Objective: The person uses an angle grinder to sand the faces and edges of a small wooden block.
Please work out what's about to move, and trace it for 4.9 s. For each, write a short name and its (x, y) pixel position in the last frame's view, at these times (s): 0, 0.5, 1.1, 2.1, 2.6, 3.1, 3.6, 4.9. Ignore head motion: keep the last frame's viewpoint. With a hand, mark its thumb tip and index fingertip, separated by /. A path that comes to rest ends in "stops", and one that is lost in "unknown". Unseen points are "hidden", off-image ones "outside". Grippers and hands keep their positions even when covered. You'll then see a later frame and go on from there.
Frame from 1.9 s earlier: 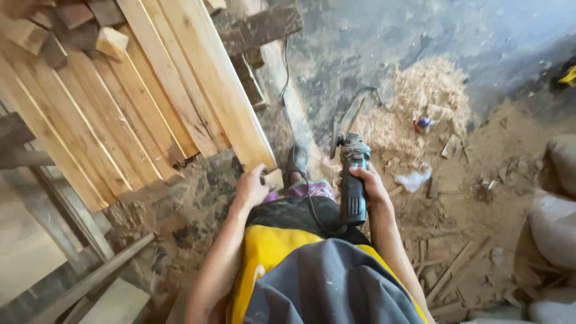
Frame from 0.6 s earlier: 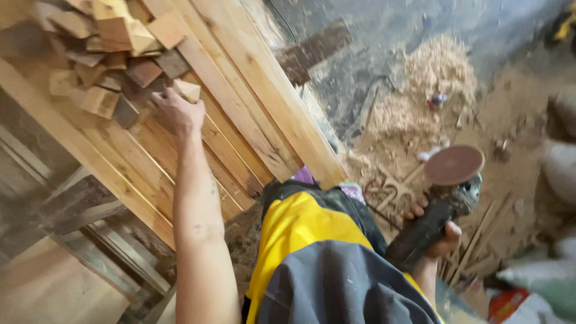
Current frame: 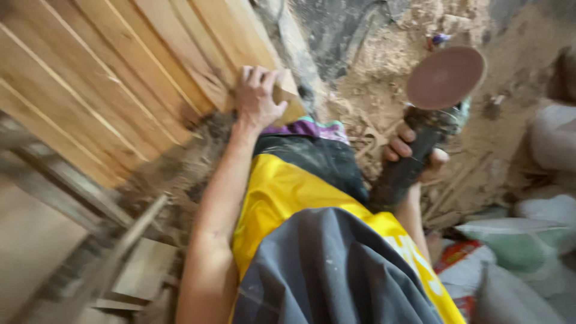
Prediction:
angle grinder with sanding disc: (423, 128) (384, 105) (349, 106) (341, 104) (342, 104) (363, 103) (357, 101) (336, 101)
pyramid-shaped wooden block: (284, 86) (287, 80) (312, 90) (306, 88) (302, 89) (302, 92) (292, 88) (298, 87)
left hand: (286, 100)/(279, 75) (287, 101)/(271, 74) (300, 107)/(290, 79) (296, 103)/(288, 77) (296, 103)/(288, 77) (284, 106)/(284, 77) (291, 106)/(272, 84) (290, 98)/(284, 76)
right hand: (439, 159)/(413, 125) (374, 132)/(378, 104) (338, 130)/(359, 97) (331, 125)/(351, 89) (333, 125)/(355, 87) (350, 120)/(372, 90) (345, 121)/(366, 92) (330, 122)/(350, 84)

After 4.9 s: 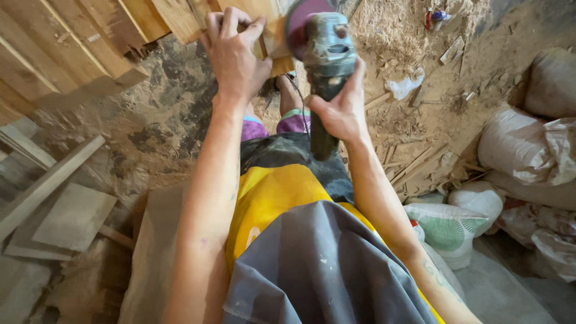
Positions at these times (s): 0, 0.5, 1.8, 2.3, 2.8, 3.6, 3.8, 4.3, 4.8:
angle grinder with sanding disc: (326, 74) (337, 78) (353, 87) (334, 82) (328, 82) (327, 83) (334, 88) (331, 91) (347, 86)
left hand: (267, 54)/(265, 23) (269, 54)/(263, 21) (265, 66)/(257, 24) (273, 57)/(266, 23) (271, 58)/(268, 24) (272, 53)/(267, 22) (273, 56)/(266, 23) (271, 58)/(264, 23) (286, 68)/(249, 35)
right hand: (313, 98)/(346, 56) (318, 98)/(351, 61) (333, 104)/(365, 75) (315, 103)/(346, 68) (312, 103)/(344, 62) (308, 105)/(344, 66) (317, 106)/(353, 73) (315, 111)/(348, 78) (326, 106)/(359, 77)

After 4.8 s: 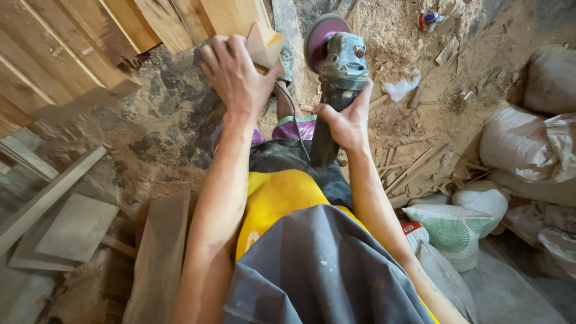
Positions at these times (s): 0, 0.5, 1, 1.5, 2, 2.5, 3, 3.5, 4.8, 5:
angle grinder with sanding disc: (339, 86) (322, 83) (324, 86) (318, 86) (324, 86) (337, 88) (345, 97) (331, 98) (330, 111) (339, 109)
left hand: (278, 70)/(240, 39) (265, 67)/(251, 36) (267, 71)/(255, 38) (267, 65)/(256, 35) (264, 63)/(253, 36) (265, 67)/(254, 33) (266, 68)/(258, 34) (263, 68)/(257, 35) (263, 71)/(259, 40) (242, 67)/(255, 38)
right hand: (319, 106)/(350, 76) (308, 107)/(338, 69) (310, 107)/(340, 70) (305, 110)/(338, 69) (310, 109)/(343, 70) (322, 106)/(351, 73) (339, 107)/(346, 77) (328, 102)/(334, 68) (330, 110)/(325, 90) (338, 109)/(335, 88)

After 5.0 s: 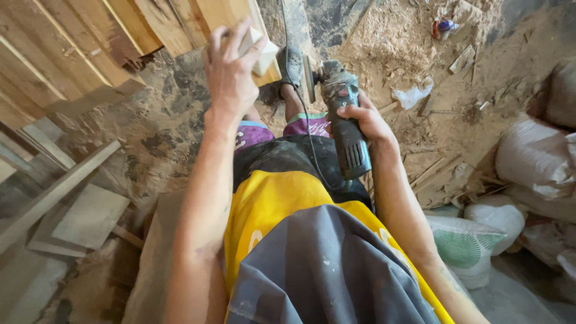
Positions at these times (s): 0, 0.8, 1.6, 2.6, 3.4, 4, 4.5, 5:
angle grinder with sanding disc: (343, 112) (332, 105) (332, 92) (342, 104) (331, 103) (332, 98) (340, 111) (340, 102)
pyramid-shaped wooden block: (261, 51) (272, 52) (275, 52) (268, 50) (274, 56) (273, 56) (267, 51) (272, 55)
left hand: (247, 67)/(261, 39) (265, 72)/(262, 42) (265, 70)/(265, 42) (277, 74)/(244, 38) (265, 74)/(266, 46) (264, 71)/(267, 44) (250, 62)/(261, 25) (262, 73)/(262, 43)
right hand: (341, 112)/(339, 92) (332, 104)/(330, 82) (328, 87)/(326, 67) (340, 102)/(340, 82) (329, 98)/(328, 78) (328, 93)/(328, 72) (336, 106)/(334, 88) (338, 99)/(337, 80)

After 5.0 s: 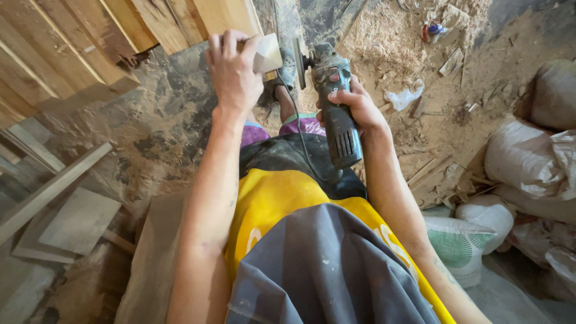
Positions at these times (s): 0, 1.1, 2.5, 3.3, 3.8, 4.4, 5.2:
angle grinder with sanding disc: (335, 101) (329, 105) (391, 59) (364, 118) (396, 119) (449, 113) (371, 30)
left hand: (257, 72)/(257, 41) (261, 75)/(266, 51) outside outside outside outside (253, 11)/outside
right hand: (333, 97)/(332, 79) (328, 100)/(323, 81) (403, 51)/(386, 32) (367, 130)/(355, 95) (421, 150)/(396, 86) (473, 143)/(437, 94) (357, 73)/(368, 34)

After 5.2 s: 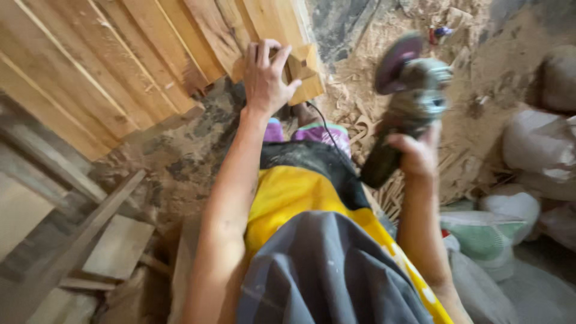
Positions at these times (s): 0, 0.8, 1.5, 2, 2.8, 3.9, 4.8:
angle grinder with sanding disc: (405, 110) (345, 103) (350, 104) (351, 103) (361, 104) (337, 102) (356, 108)
tapered wooden block with dark tip: (302, 62) (302, 72) (304, 72) (304, 70) (289, 65) (295, 73) (301, 72)
left hand: (300, 85)/(290, 52) (298, 91)/(290, 60) (300, 91)/(291, 58) (301, 91)/(289, 59) (283, 78)/(263, 43) (289, 82)/(284, 56) (289, 85)/(287, 54)
right hand: (395, 142)/(401, 110) (333, 120)/(367, 74) (339, 118)/(374, 78) (339, 113)/(375, 73) (350, 115)/(385, 82) (326, 117)/(358, 75) (345, 118)/(380, 82)

